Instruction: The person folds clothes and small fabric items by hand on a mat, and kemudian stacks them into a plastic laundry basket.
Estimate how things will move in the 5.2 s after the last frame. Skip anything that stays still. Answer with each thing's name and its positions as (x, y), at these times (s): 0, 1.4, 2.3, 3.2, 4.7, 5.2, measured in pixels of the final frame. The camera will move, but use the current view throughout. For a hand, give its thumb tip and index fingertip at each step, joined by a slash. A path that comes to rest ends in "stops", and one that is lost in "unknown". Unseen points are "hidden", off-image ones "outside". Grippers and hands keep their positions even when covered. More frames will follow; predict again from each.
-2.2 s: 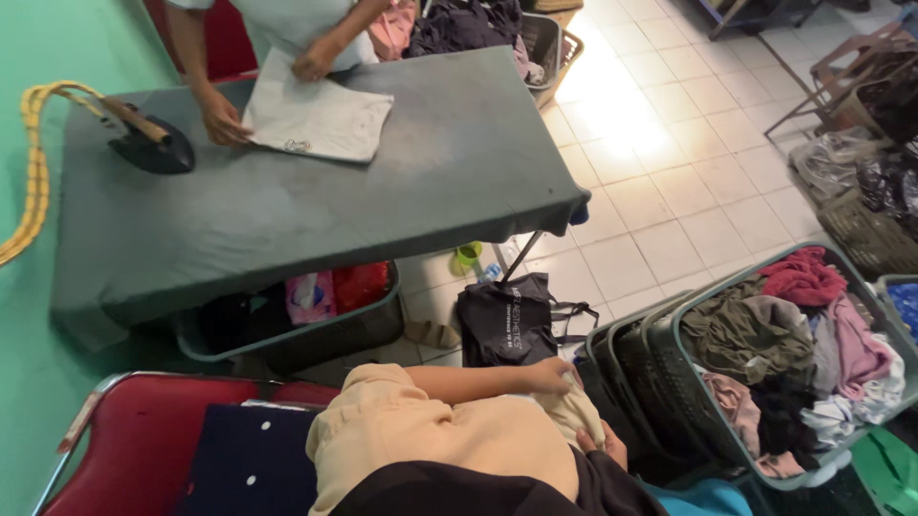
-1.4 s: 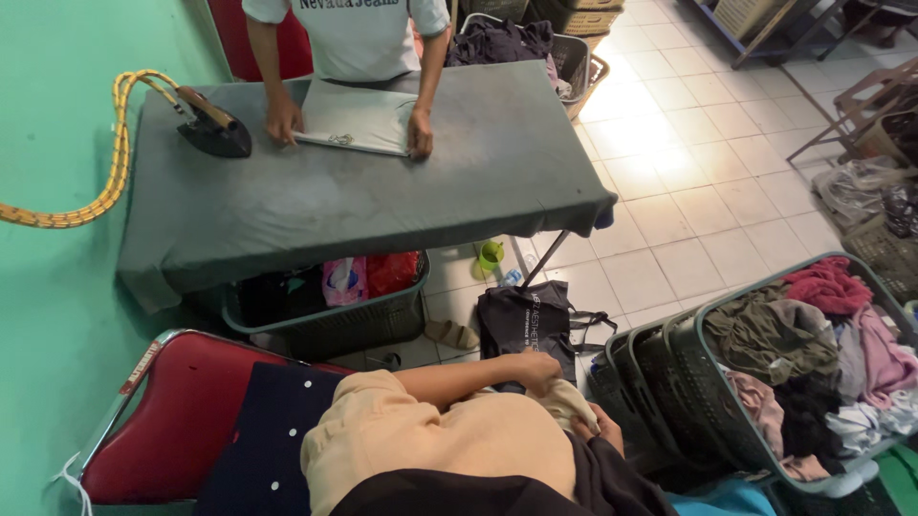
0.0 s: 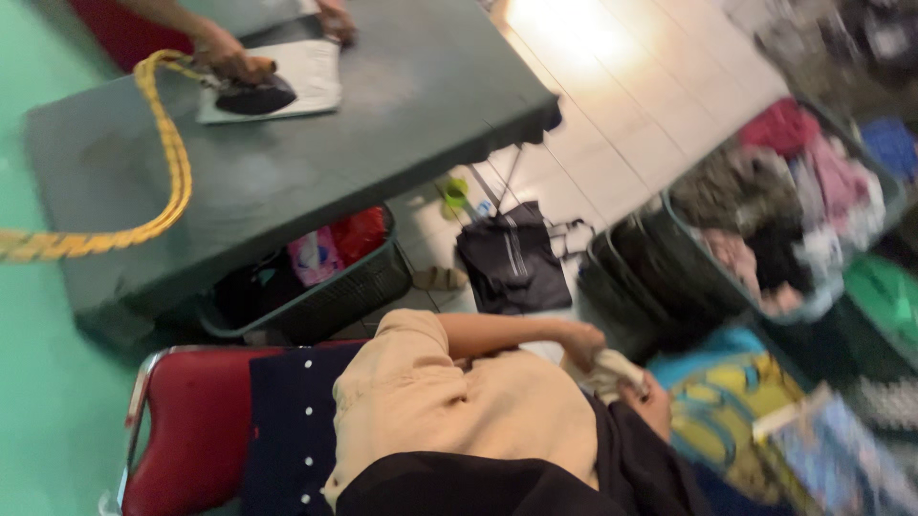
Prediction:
small cream cloth: (611, 373) outside outside hidden hidden hidden
left hand: (588, 376)/(590, 363) outside outside outside outside outside
right hand: (618, 383)/(621, 370) outside outside outside outside outside

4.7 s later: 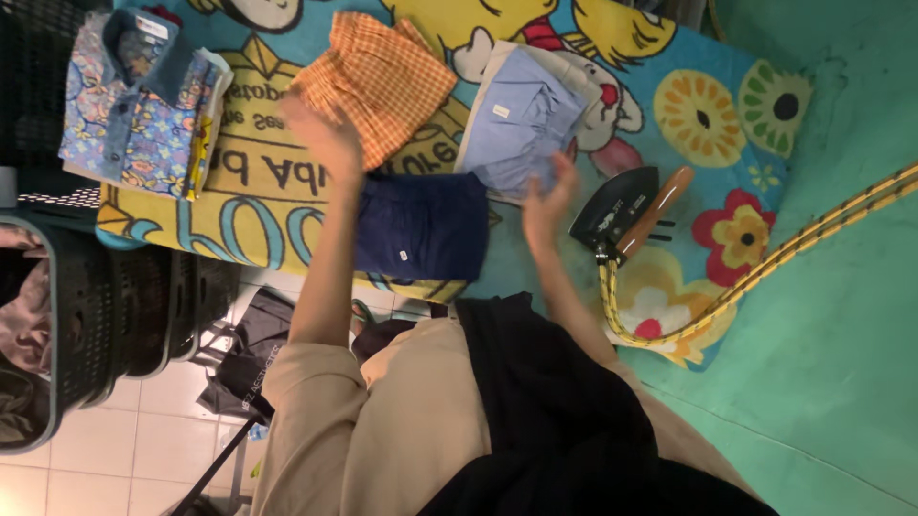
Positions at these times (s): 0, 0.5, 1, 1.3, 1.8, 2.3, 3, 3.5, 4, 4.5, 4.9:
light blue shorts: (522, 123) (521, 126) (541, 123) (461, 189) (436, 188) (432, 214) (432, 214) (432, 214) hidden hidden hidden
orange checked shorts: (376, 83) (376, 83) (376, 83) (376, 83) (376, 83) (376, 83) (382, 88) (441, 142) (404, 211) (388, 202) (393, 199)
beige shorts: (571, 69) (571, 69) (571, 69) (571, 69) (571, 69) (524, 104) (573, 88) (442, 190) stops
left hand: (339, 108)/(309, 90) (494, 131)/(474, 117) (516, 122)/(537, 87) (455, 141)/(457, 117) (422, 187)/(406, 156) (416, 184)/(409, 157) (376, 113)/(367, 108) (404, 122)/(410, 89) (389, 216)/(387, 193) (374, 196)/(356, 183) (382, 215)/(372, 206)
right hand: (528, 175)/(551, 155) (531, 205)/(547, 193) (590, 163)/(633, 119) (510, 185)/(516, 177) (478, 173)/(476, 163) (546, 129)/(559, 125) (616, 101)/(640, 61) (556, 142)/(505, 141) (486, 214)/(493, 201) (478, 211)/(486, 204) (470, 211)/(475, 203)

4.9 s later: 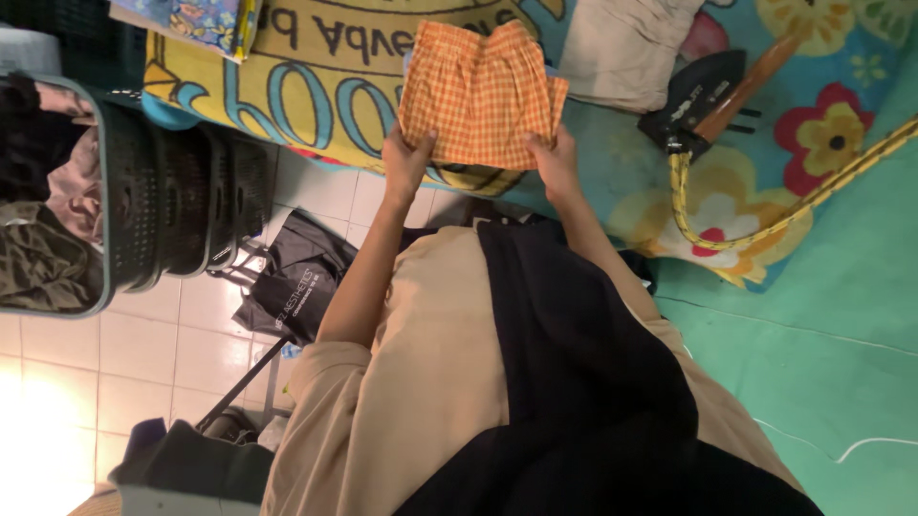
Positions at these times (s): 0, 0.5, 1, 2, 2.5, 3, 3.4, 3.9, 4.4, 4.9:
orange checked shorts: (479, 97) (496, 104) (500, 90) (421, 199) (421, 199) (421, 199) hidden hidden hidden hidden
beige shorts: (625, 46) (625, 46) (625, 46) (621, 32) (598, 79) (486, 120) (476, 96) (480, 94) (504, 169) (504, 169)
left hand: (433, 131)/(421, 120) (436, 131)/(421, 120) (440, 132)/(423, 125) (511, 178)/(513, 132) (489, 137)/(419, 62) (429, 137)/(411, 118) (422, 122)/(402, 83) (412, 127)/(379, 97) (501, 171)/(496, 124) (165, 117)/(140, 123)
right hand: (528, 135)/(533, 126) (528, 122)/(529, 109) (535, 119)/(542, 107) (632, 44)/(655, 29) (655, 95)/(654, 52) (571, 103)/(588, 96) (556, 156)/(569, 160) (550, 164)/(566, 158) (510, 149)/(516, 110) (286, 166)/(280, 163)

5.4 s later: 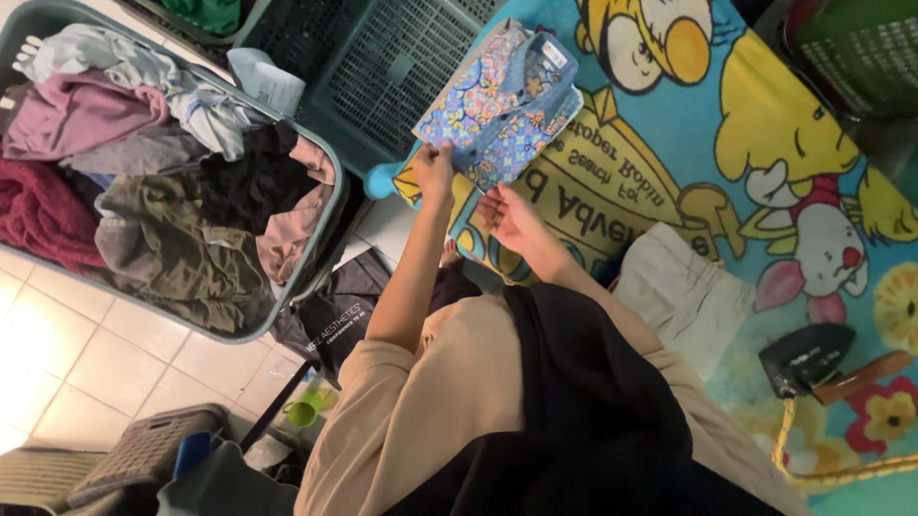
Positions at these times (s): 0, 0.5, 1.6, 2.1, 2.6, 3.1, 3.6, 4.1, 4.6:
folded clothes stack topped by blue floral shirt: (499, 105) (511, 110) (522, 110) (521, 107) (519, 104) (521, 104) (516, 114) (541, 175) (604, 240)
left hand: (446, 142)/(443, 154) (462, 146)/(451, 150) (459, 121)/(445, 116) (458, 109)/(439, 107) (456, 111)/(435, 115) (453, 117)/(437, 117) (456, 118)/(441, 123) (510, 238)/(514, 237) (547, 221)/(562, 217)
right hand: (501, 185)/(491, 197) (514, 171)/(482, 172) (520, 169)/(541, 156) (516, 166)/(531, 163) (519, 164)/(521, 172) (513, 169)/(519, 175) (520, 162)/(517, 173) (581, 221)/(564, 208) (615, 290)/(628, 275)

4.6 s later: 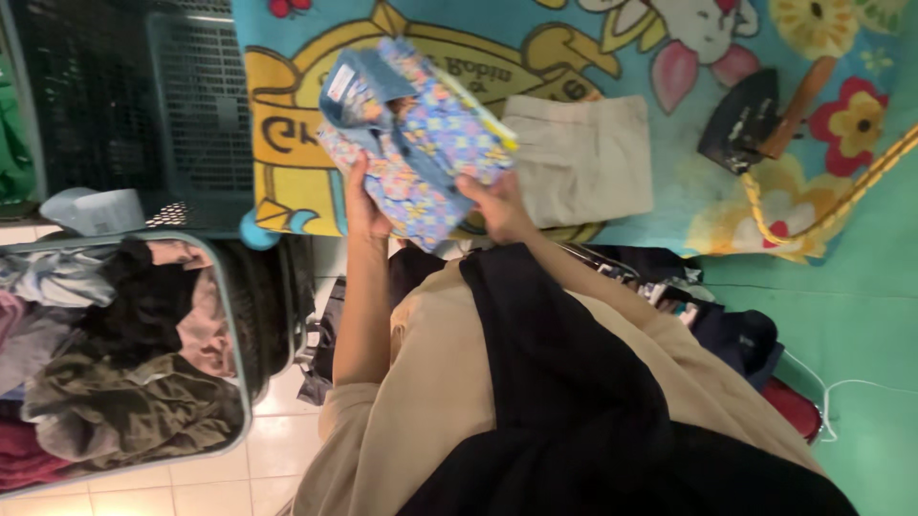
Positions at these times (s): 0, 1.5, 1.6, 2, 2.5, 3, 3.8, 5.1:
folded clothes stack topped by blue floral shirt: (416, 140) (547, 104) (542, 105) (546, 109) (541, 123) (544, 217) stops
teal plastic laundry basket with paper tag: (158, 107) (158, 107) (158, 107) (158, 107) (158, 107) (158, 107) (180, 101) outside
left hand: (362, 155)/(384, 139) (483, 150)/(481, 141) (479, 157)/(476, 146) (493, 156)/(480, 144) (475, 116)/(462, 104) (249, 200)/(228, 220) (223, 215)/(238, 219) (94, 344)/(93, 329)
right hand: (465, 181)/(472, 157) (654, 102)/(613, 102) (674, 96)/(634, 98) (636, 98)/(599, 101) (598, 91)/(563, 101) (713, 112)/(697, 99) (296, 183)/(294, 180) (273, 20)/outside

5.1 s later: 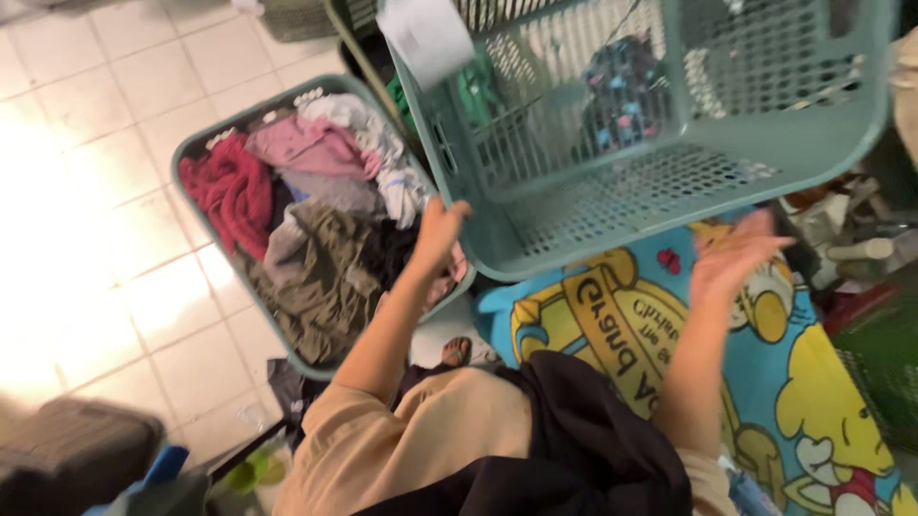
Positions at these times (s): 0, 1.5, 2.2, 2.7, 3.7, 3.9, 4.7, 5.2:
folded clothes stack topped by blue floral shirt: (746, 490) (746, 490) (693, 500) (707, 494) outside outside (744, 291) (706, 301)
teal plastic laundry basket with paper tag: (631, 107) (701, 337) stops
left hand: (466, 211)/(470, 206) (524, 241)/(522, 235) (654, 427)/(673, 443) (679, 438)/(696, 449) outside (861, 345)/(873, 351) (777, 232)/(774, 251) (758, 253)/(752, 260)
right hand: (783, 247)/(764, 213) outside outside outside/(727, 511) outside outside (756, 342)/(729, 310) (684, 350)/(668, 335)

